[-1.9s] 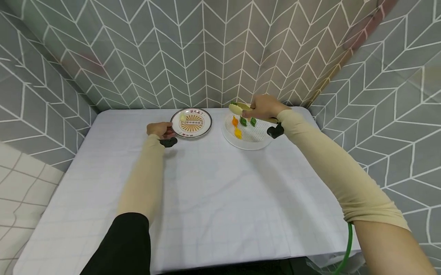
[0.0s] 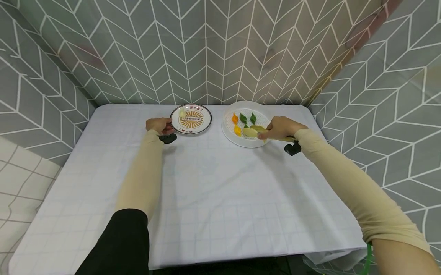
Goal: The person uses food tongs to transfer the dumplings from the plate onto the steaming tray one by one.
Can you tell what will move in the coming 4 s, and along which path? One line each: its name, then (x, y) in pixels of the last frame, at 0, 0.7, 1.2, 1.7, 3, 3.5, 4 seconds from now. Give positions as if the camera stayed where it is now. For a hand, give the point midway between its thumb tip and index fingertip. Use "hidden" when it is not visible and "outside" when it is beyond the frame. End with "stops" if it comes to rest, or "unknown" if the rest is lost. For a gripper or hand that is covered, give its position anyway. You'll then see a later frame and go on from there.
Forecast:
yellow-tipped metal food tongs: (267, 134) (256, 101) (227, 102) (208, 109) (197, 117) (198, 118) (209, 114)
pale cream dumpling: (183, 114) (183, 114) (183, 114) (183, 114) (183, 114) (182, 117) (192, 112)
right hand: (263, 135) (248, 102) (222, 107) (203, 113) (193, 123) (195, 120) (206, 118)

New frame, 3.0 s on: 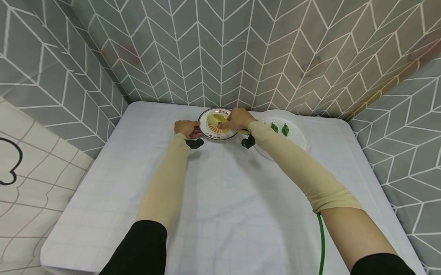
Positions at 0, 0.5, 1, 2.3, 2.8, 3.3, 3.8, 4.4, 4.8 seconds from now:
yellow-tipped metal food tongs: (228, 123) (230, 124) (242, 121) (292, 123) (308, 136) (319, 144) (316, 147) (314, 147) (319, 146)
pale cream dumpling: (210, 118) (212, 120) (222, 117) (264, 113) (280, 127) (291, 136) (291, 142) stops
right hand: (224, 129) (227, 126) (239, 125) (284, 126) (301, 137) (312, 145) (310, 148) (309, 149) (314, 148)

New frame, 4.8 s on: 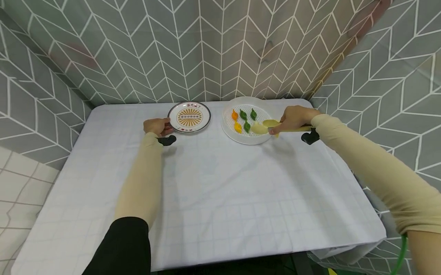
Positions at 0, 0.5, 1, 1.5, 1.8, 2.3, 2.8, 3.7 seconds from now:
yellow-tipped metal food tongs: (281, 127) (285, 111) (257, 104) (227, 101) (209, 106) (197, 120) (193, 123) (193, 123)
right hand: (276, 129) (281, 116) (255, 105) (225, 99) (207, 103) (195, 119) stops

